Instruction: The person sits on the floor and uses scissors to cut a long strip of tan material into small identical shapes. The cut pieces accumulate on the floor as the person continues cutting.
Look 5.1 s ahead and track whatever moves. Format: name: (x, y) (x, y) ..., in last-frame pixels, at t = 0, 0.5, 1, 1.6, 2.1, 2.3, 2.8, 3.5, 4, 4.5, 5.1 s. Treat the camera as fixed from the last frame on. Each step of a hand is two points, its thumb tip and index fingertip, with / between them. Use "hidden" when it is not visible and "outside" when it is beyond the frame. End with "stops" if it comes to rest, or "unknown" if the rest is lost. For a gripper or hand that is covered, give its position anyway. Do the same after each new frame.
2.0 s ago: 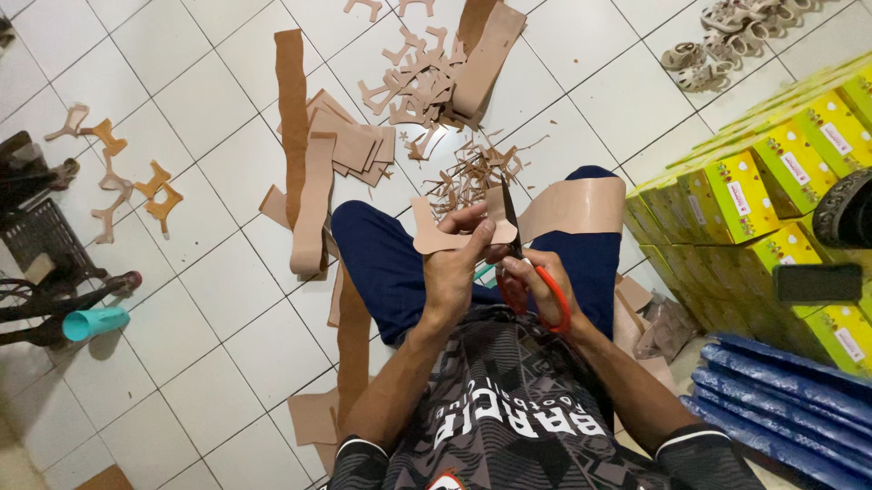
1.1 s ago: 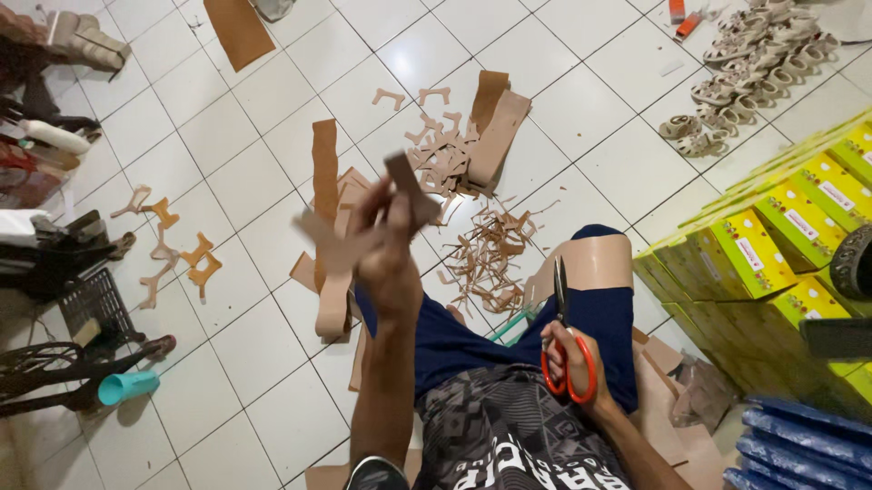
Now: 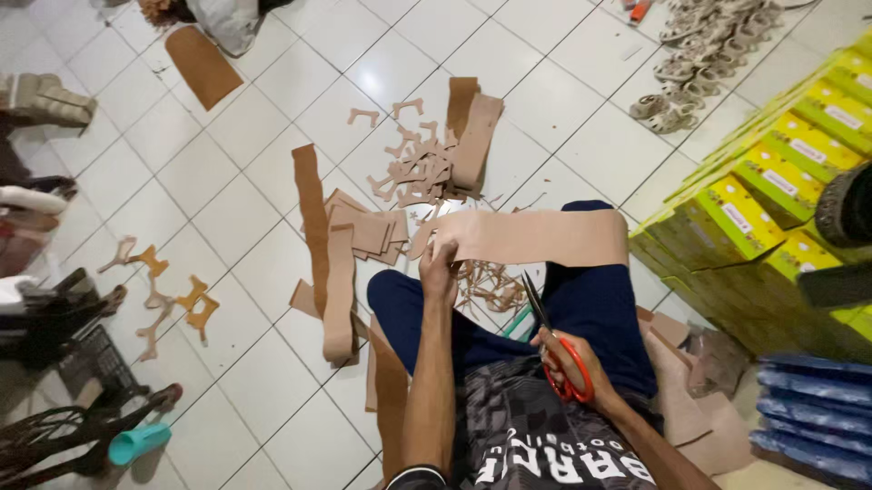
red-handled scissors: (550, 335) (533, 324) (501, 338) (509, 341) (537, 295) (560, 280) (524, 306) (527, 315) (523, 322) (522, 316) (526, 322)
long tan strip: (525, 237) (514, 252) (514, 262) (527, 262) (575, 243) stops
tan U-shaped cutout: hidden hidden hidden hidden (482, 301) (528, 289) (426, 249) (441, 259) (453, 231) (474, 238) (478, 249)
left hand: (453, 240)/(445, 229) (409, 258)/(408, 247) (442, 284)/(431, 263) (470, 302)/(454, 279) (505, 321)/(495, 292) (506, 317)/(474, 279) (460, 260)/(455, 251) (470, 271)/(465, 258) (448, 264)/(436, 233) (468, 270)/(456, 238) (465, 264)/(463, 249)
right hand: (545, 330)/(536, 348) (520, 324)/(522, 342) (500, 338)/(482, 350) (499, 342)/(500, 364) (512, 306)/(514, 294) (542, 301)/(540, 288) (521, 309)/(509, 321) (515, 318)/(528, 342) (521, 329)/(513, 339) (513, 327)/(501, 323) (515, 331)/(519, 342)

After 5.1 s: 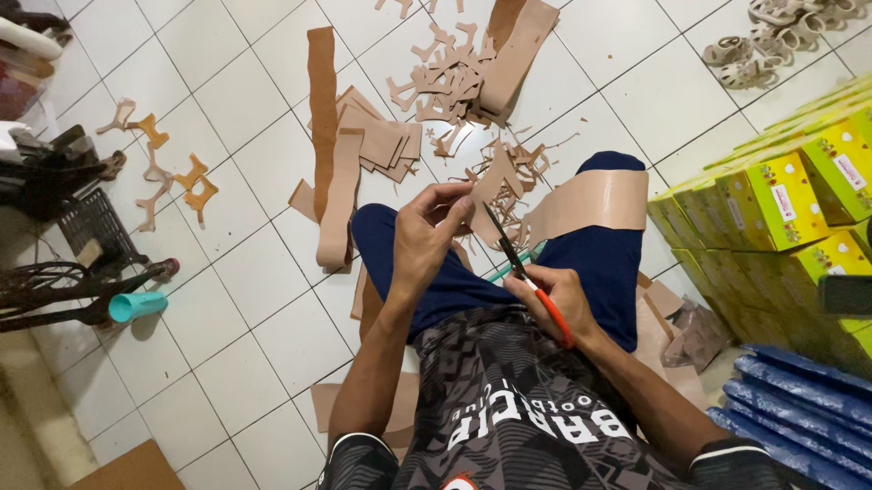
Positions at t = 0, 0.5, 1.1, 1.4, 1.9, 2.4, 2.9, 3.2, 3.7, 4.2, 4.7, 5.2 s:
red-handled scissors: (522, 272) (530, 266) (529, 267) (524, 265) (529, 268) (528, 269) (529, 251) (529, 250) (533, 259) (530, 258) (532, 258) (543, 256)
tan U-shaped cutout: (489, 188) (512, 209) (504, 206) (498, 206) (508, 207) (510, 211) (513, 225) (515, 233) (527, 253) (542, 238) (546, 232) (468, 222)
left hand: (472, 202)/(473, 184) (491, 224)/(493, 209) (489, 230)/(489, 223) (496, 233)/(488, 228) (499, 227)/(495, 195) (505, 232)/(496, 199) (504, 232)/(496, 202) (510, 233)/(487, 190) (495, 227)/(497, 206) (497, 229)/(492, 215) (504, 230)/(498, 215) (454, 206)/(462, 202)
right hand: (508, 279)/(511, 290) (516, 271)/(522, 296) (515, 272)/(506, 288) (516, 277)/(508, 292) (513, 271)/(508, 290) (517, 276)/(514, 293) (524, 276)/(510, 269) (517, 272)/(513, 280) (513, 272)/(498, 268) (523, 267)/(506, 279) (520, 266)/(515, 284) (534, 267)/(523, 266)

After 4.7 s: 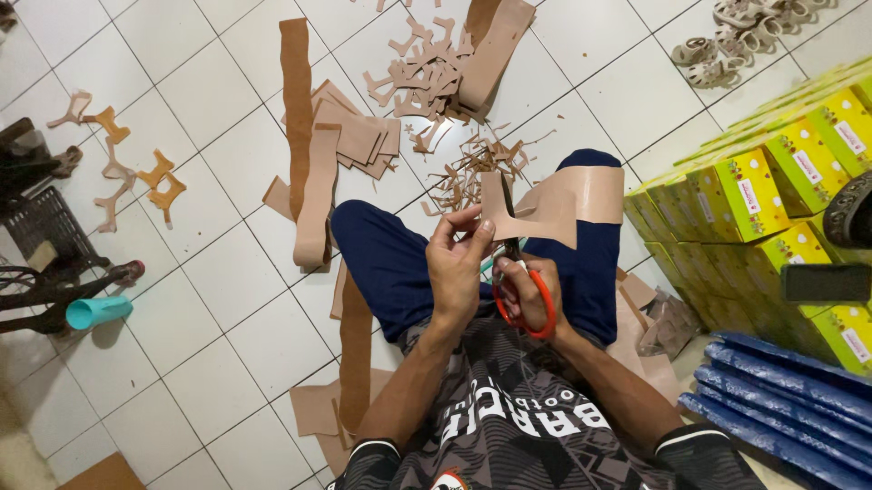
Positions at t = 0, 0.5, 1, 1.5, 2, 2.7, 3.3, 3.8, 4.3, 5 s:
red-handled scissors: (515, 253) (526, 251) (516, 263) (516, 265) (518, 261) (555, 209) (511, 247) (518, 251) stops
tan U-shaped cutout: (529, 227) (452, 218) (455, 242) (450, 242) (449, 245) (471, 240) (424, 184) (429, 192) (456, 224) (466, 229)
left hand: (488, 225)/(481, 210) (438, 202)/(446, 198) (447, 211)/(451, 208) (455, 216)/(460, 210) (456, 223)/(462, 213) (487, 242)/(483, 216) (468, 191)/(449, 149) (476, 201)/(458, 159) (490, 215)/(485, 203) (495, 221)/(488, 208)
right hand: (504, 261)/(499, 279) (517, 261)/(507, 261) (503, 273)/(496, 275) (505, 274)/(492, 261) (510, 270)/(501, 284) (523, 224)/(525, 213) (499, 254)/(487, 242) (503, 256)/(502, 269) (505, 255)/(499, 265) (501, 251)/(498, 261)

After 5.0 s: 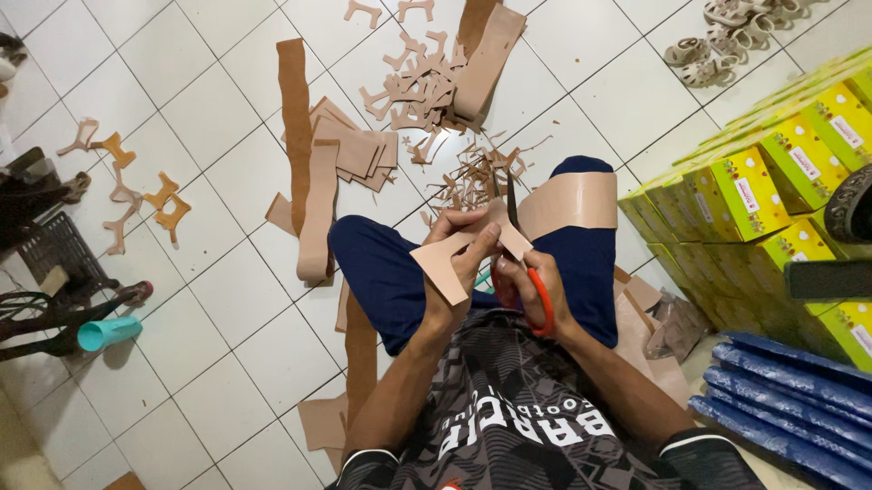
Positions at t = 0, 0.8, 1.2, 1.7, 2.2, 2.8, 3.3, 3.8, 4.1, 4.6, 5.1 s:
red-handled scissors: (520, 255) (518, 262) stops
tan U-shaped cutout: (463, 240) (441, 217) (440, 211) (462, 180) (481, 190) (479, 207) (489, 221) (502, 258) (503, 258) (509, 258) (507, 267)
left hand: (491, 230)/(484, 217) (476, 230)/(471, 203) (486, 234)/(474, 211) (478, 232)/(458, 186) (483, 233)/(477, 204) (482, 221)/(469, 192) (496, 235)/(483, 202) (486, 232)/(479, 208) stops
right hand: (500, 259)/(497, 270) (504, 270)/(497, 277) (501, 267)/(489, 264) (503, 276)/(495, 284) (500, 274)/(487, 270) (505, 281)/(502, 297) (507, 273)/(507, 290) (499, 277)/(488, 264) (500, 277)/(487, 258) (503, 276)/(495, 282) (507, 270)/(494, 269)

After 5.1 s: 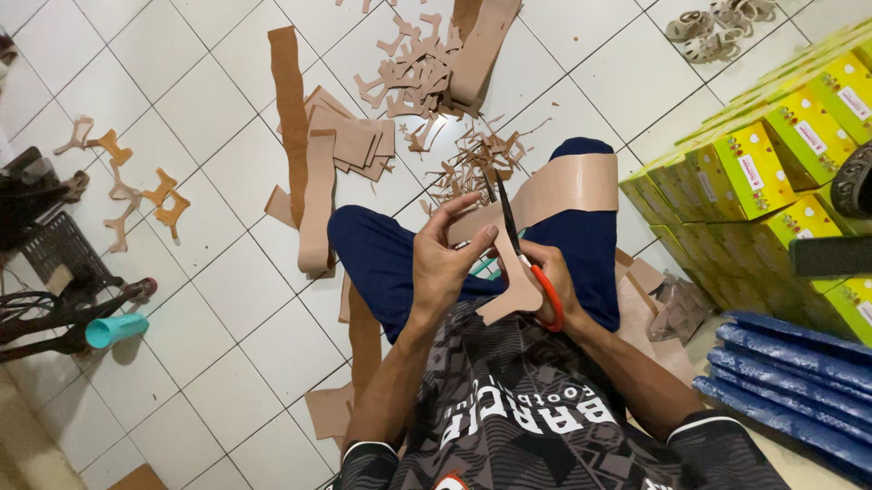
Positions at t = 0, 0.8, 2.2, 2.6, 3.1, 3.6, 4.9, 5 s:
red-handled scissors: (519, 253) (521, 262) (506, 234) (509, 236) (510, 238) (517, 233) (542, 258) (536, 257)
tan U-shaped cutout: (507, 253) (461, 243) (427, 200) (426, 206) (447, 217) (456, 220) hidden hidden
left hand: (493, 230)/(479, 197) (472, 233)/(460, 188) (466, 197)/(461, 178) (467, 202)/(466, 186) (477, 206)/(473, 194) (482, 206)/(478, 192) (504, 181)/(512, 192) (486, 174)/(498, 184)
right hand: (507, 257)/(494, 256) (510, 273)/(509, 285) (490, 240)/(476, 234) (498, 240)/(494, 262) (501, 241)/(494, 265) (506, 235)/(507, 265) (533, 257)/(522, 271) (529, 258)/(519, 271)

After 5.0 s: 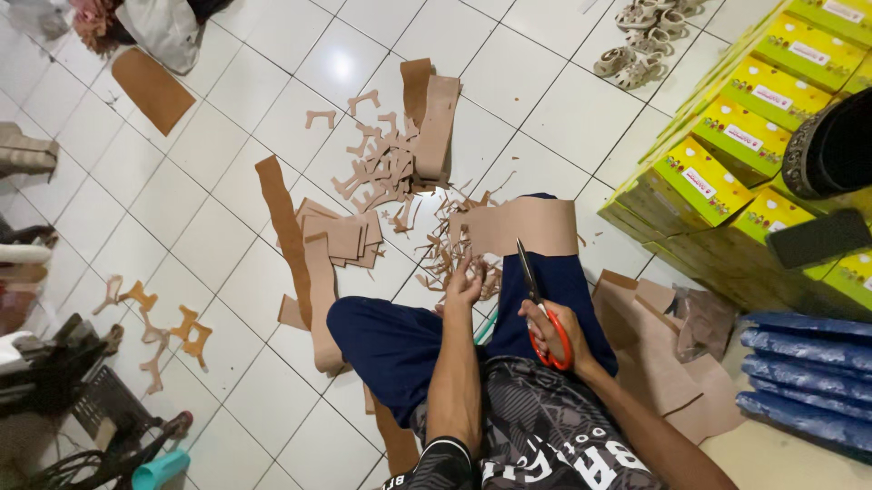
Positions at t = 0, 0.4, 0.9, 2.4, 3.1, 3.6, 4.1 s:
red-handled scissors: (537, 302) (531, 300) (496, 316) (499, 328) (510, 313) (518, 316) (518, 315)
long tan strip: (518, 227) (492, 218) (463, 248) (491, 261) (507, 247) stops
wide notched tan piece: hidden hidden hidden (398, 243) (432, 236) (490, 239) (492, 248)
left hand: (470, 235)/(484, 240) (454, 222)/(455, 224) (428, 270)/(425, 265) (421, 283)/(419, 277) (453, 294)/(441, 268) (459, 270)/(449, 240) (467, 278)/(457, 249)
right hand: (529, 305)/(524, 319) (524, 297)/(519, 314) (486, 317)/(491, 340) (491, 335)/(485, 343) (504, 325)/(510, 340) (510, 321)/(504, 327) (509, 324)/(516, 339)

